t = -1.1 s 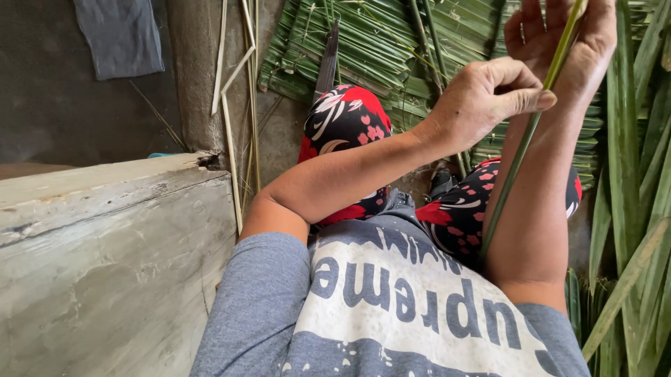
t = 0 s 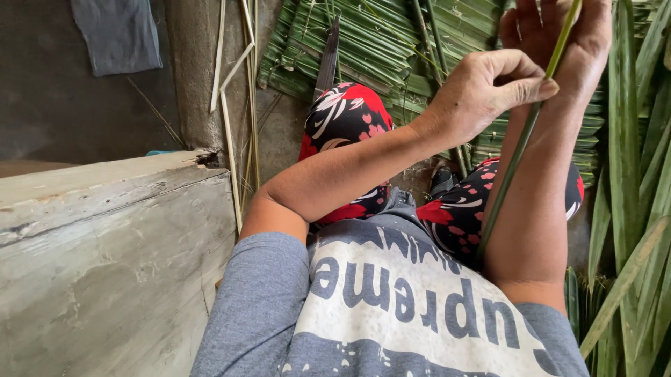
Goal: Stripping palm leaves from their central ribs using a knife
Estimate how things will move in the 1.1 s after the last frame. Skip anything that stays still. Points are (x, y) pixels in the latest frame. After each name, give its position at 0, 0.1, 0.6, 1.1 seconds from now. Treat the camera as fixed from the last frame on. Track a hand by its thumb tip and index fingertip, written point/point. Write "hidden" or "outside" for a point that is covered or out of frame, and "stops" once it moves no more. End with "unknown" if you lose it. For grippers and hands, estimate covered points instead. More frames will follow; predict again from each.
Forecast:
left hand: (551, 93)/(543, 95) (551, 105)/(540, 107) (553, 79)/(544, 80) (552, 114)/(533, 120)

